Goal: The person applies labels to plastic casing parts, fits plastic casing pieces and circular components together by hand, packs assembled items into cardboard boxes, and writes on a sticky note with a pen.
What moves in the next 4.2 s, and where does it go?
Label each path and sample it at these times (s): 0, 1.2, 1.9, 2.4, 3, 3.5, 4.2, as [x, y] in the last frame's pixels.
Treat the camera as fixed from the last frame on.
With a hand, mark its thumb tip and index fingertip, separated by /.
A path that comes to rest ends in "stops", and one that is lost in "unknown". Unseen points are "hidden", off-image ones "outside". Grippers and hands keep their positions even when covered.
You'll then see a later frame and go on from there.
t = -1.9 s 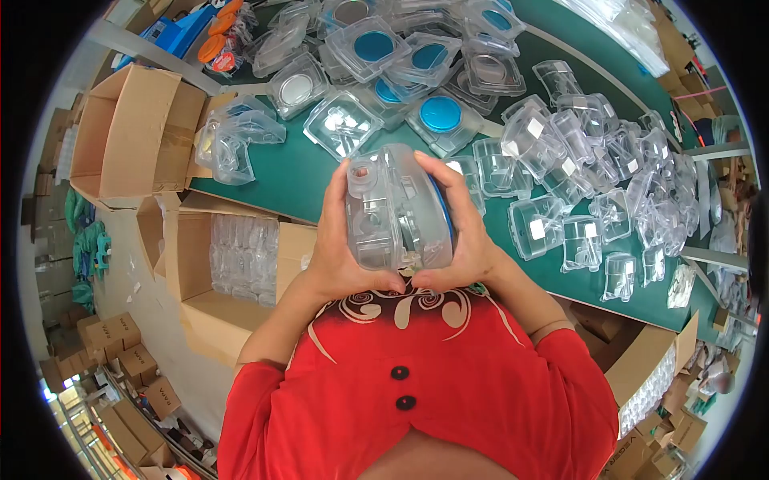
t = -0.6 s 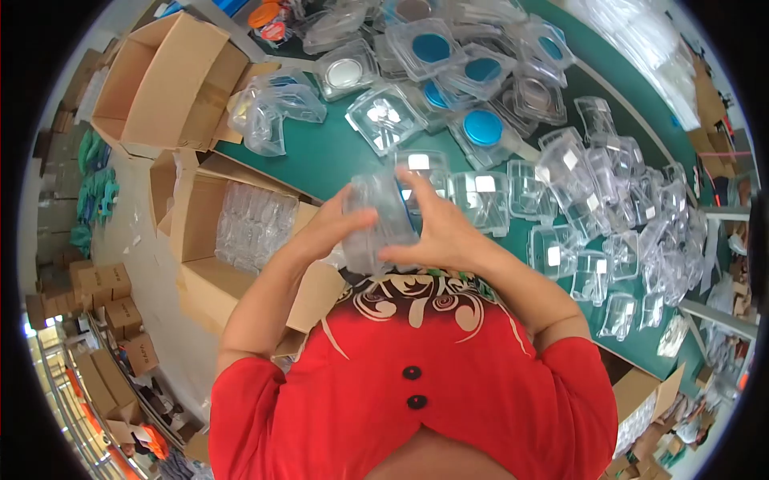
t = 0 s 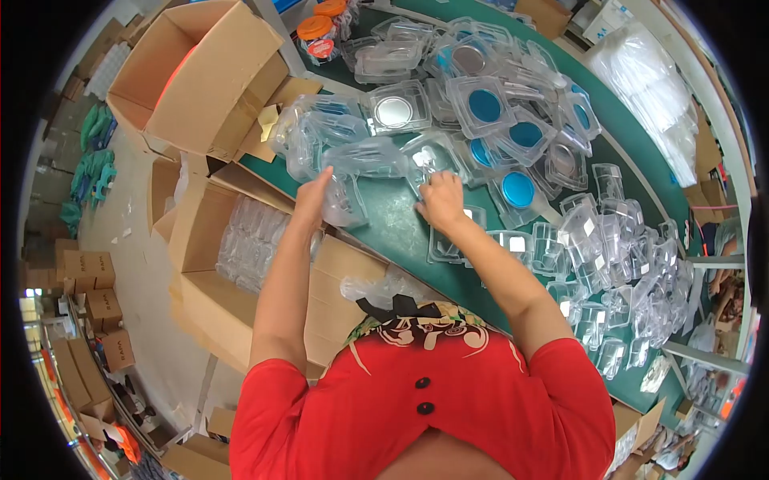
clear labelled casing half: [433, 162] [527, 285] [418, 290] [473, 292] [490, 295] [478, 307] [470, 324]
clear casing half with blue disc: [482, 106] [482, 106] [500, 122] [510, 300] [535, 306] [503, 310] [501, 329]
left hand: [329, 169]/[334, 179] [508, 207]/[540, 244] [337, 267]/[439, 240] [484, 306]/[470, 250] [501, 357]/[482, 245] [498, 350]/[489, 260] [496, 331]/[482, 275]
right hand: [419, 203]/[424, 190] [562, 299]/[542, 229] [512, 145]/[513, 143] [499, 343]/[508, 258] [535, 359]/[537, 258] [498, 342]/[510, 257] [522, 294]/[494, 296]

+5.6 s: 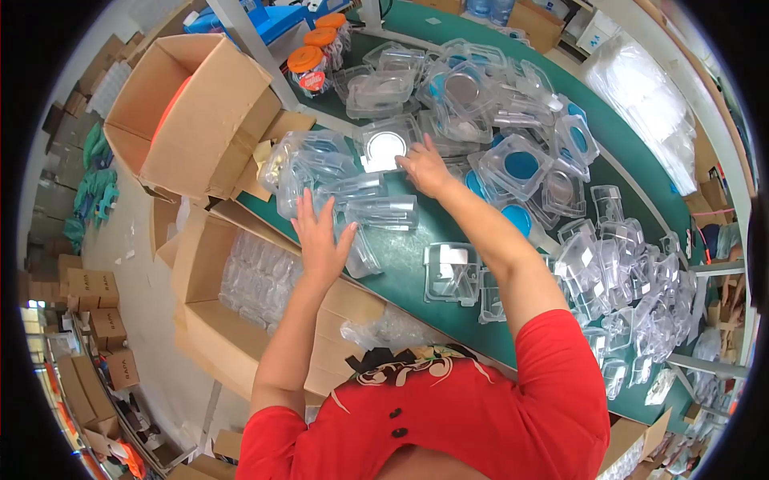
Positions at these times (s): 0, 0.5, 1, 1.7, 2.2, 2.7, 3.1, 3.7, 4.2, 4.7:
clear casing half with blue disc: [387, 146] [463, 258] [428, 325] [414, 329] [532, 365] [523, 379] [568, 354] [552, 357] [548, 356] [545, 355]
clear labelled casing half: [452, 271] [452, 271] [452, 271] [452, 271] [446, 276] [462, 282] [497, 309] [507, 341] [500, 343] [490, 346]
left hand: [352, 226]/[332, 200] [450, 284]/[381, 205] [428, 347]/[400, 283] [407, 325]/[394, 284] [416, 283]/[470, 277] [429, 304]/[491, 275] [479, 354]/[506, 264] [492, 390]/[520, 296] [488, 393]/[512, 296] unknown
right hand: [408, 173]/[399, 161] [505, 288]/[490, 257] [455, 346]/[448, 317] [435, 348]/[431, 289] [560, 351]/[529, 330] [512, 401]/[502, 351] [579, 375]/[562, 305] [550, 392]/[546, 301] [542, 396]/[542, 308] [534, 398]/[538, 310]

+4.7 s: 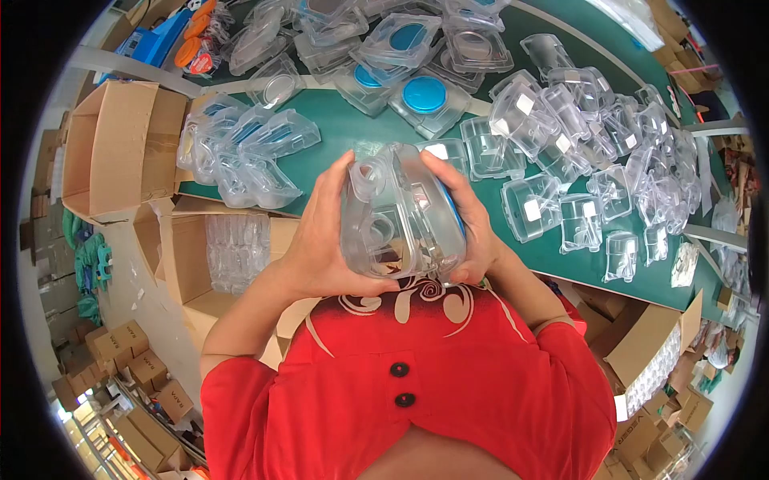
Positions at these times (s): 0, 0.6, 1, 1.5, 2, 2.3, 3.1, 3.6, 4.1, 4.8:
clear casing half with blue disc: [433, 214] [421, 229] [432, 250] [370, 211] [317, 139] [299, 135] hidden hidden hidden hidden
clear labelled casing half: [370, 222] [364, 230] [370, 231] [354, 213] [326, 178] [341, 176] hidden hidden hidden hidden
bunch of assembled clear casings: [209, 134] [209, 134] [209, 134] [209, 134] [209, 134] [216, 135] [244, 244] [309, 418] [317, 413] [316, 405]
right hand: [447, 282]/[420, 160] [422, 265]/[400, 174] [458, 227]/[411, 219] [350, 198]/[350, 137] [342, 142]/[315, 123] [300, 188]/[308, 148] [328, 259]/[305, 233] [339, 405]/[313, 406] [326, 398]/[314, 399] [326, 389]/[311, 390]

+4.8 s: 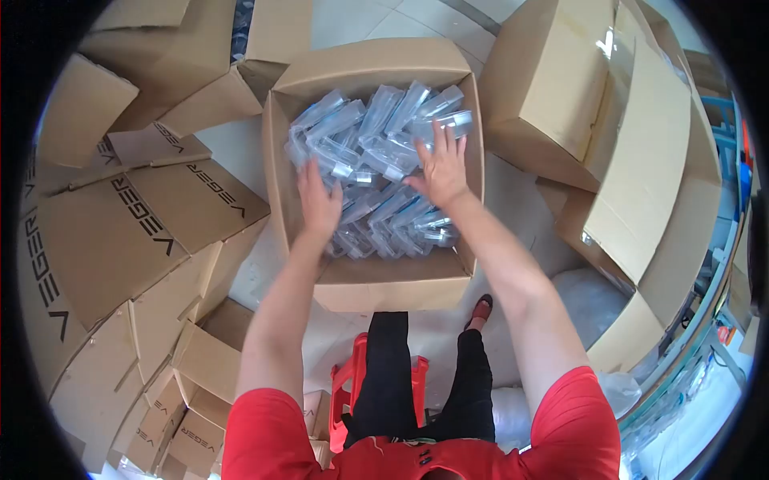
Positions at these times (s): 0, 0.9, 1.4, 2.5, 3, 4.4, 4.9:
clear labelled casing half: [599, 454] [599, 454] [599, 454] [596, 461] outside [600, 466] [626, 469]
clear casing half with blue disc: [634, 440] [634, 440] [634, 440] [634, 440] [634, 440] [599, 427] [596, 431]
bunch of assembled clear casings: [375, 134] [578, 423] hidden hidden hidden hidden hidden
left hand: [336, 185]/[313, 156] [554, 443]/[561, 434] [622, 441]/[625, 437] [602, 445]/[598, 445] [616, 467]/[623, 464] [629, 453]/[608, 457] [650, 462]/[636, 455]
right hand: [410, 180]/[418, 139] [584, 455]/[587, 448] [583, 460]/[592, 455] [588, 479]/[613, 470] outside/[598, 477] [602, 476]/[598, 466] [606, 471]/[612, 471]

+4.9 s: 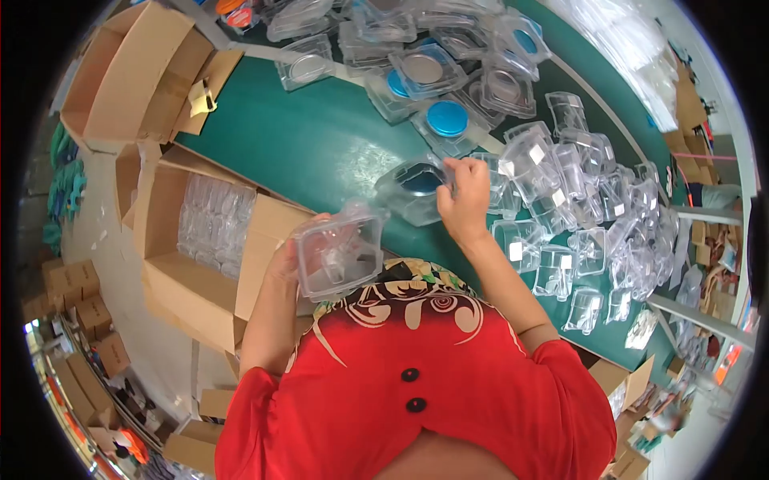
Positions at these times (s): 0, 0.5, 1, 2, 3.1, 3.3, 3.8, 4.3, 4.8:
clear labelled casing half: [340, 253] [309, 271] [326, 236] [395, 239] [379, 221] [329, 224] [278, 161] [271, 157] [271, 157]
clear casing half with blue disc: [416, 190] [397, 229] [429, 214] [433, 240] [430, 220] [406, 195] [304, 106] stops
clear casing half with blue disc: [448, 122] [448, 122] [448, 122] [448, 122] [448, 122] [448, 122] [444, 123] [453, 230] [550, 287]
left hand: [283, 243]/[333, 213] [248, 263]/[324, 227] [319, 270]/[314, 181] [423, 275]/[404, 181] [416, 207]/[385, 163] [347, 198]/[347, 189] [257, 133]/[259, 138] [452, 201]/[449, 174] [573, 206]/[606, 188]
right hand: [445, 185]/[449, 163] [418, 261]/[399, 222] [424, 254]/[394, 169] [428, 256]/[444, 181] [424, 217]/[434, 158] [417, 224]/[409, 181] [440, 162]/[452, 122] [462, 242]/[474, 191] [583, 292]/[553, 253]

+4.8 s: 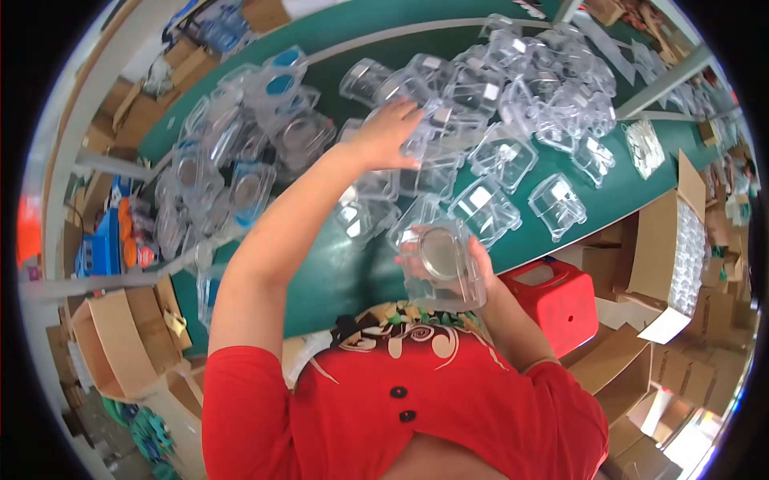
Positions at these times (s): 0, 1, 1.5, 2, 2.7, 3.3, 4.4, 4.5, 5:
clear casing half with blue disc: [441, 260] [378, 264] [313, 303] [315, 336] [232, 296] [212, 308] hidden hidden [228, 324]
clear labelled casing half: [408, 130] [296, 278] [267, 324] [301, 333] [229, 340] [219, 330] hidden hidden [213, 343]
clear casing half with silver disc: [248, 192] [248, 192] [248, 192] [248, 192] [248, 192] [246, 190] [395, 276] [400, 274] [361, 269]
clear labelled casing half: hidden [308, 202] [308, 202] [308, 202] [308, 202] [308, 202] [315, 212] [318, 215] [311, 282]
left hand: [413, 162]/[421, 110] [338, 316]/[306, 194] [326, 345]/[273, 251] [327, 328]/[303, 270] [233, 314]/[220, 303] [221, 311]/[190, 305] [288, 230]/[322, 197] [296, 242]/[327, 198] [324, 333]/[280, 238]
right hand: [474, 234]/[416, 231] [404, 316]/[381, 187] [333, 339]/[311, 233] [300, 273]/[317, 302] [265, 290]/[238, 270] [256, 216]/[246, 203] [432, 225]/[358, 247] [438, 227]/[365, 245] [369, 316]/[334, 221]

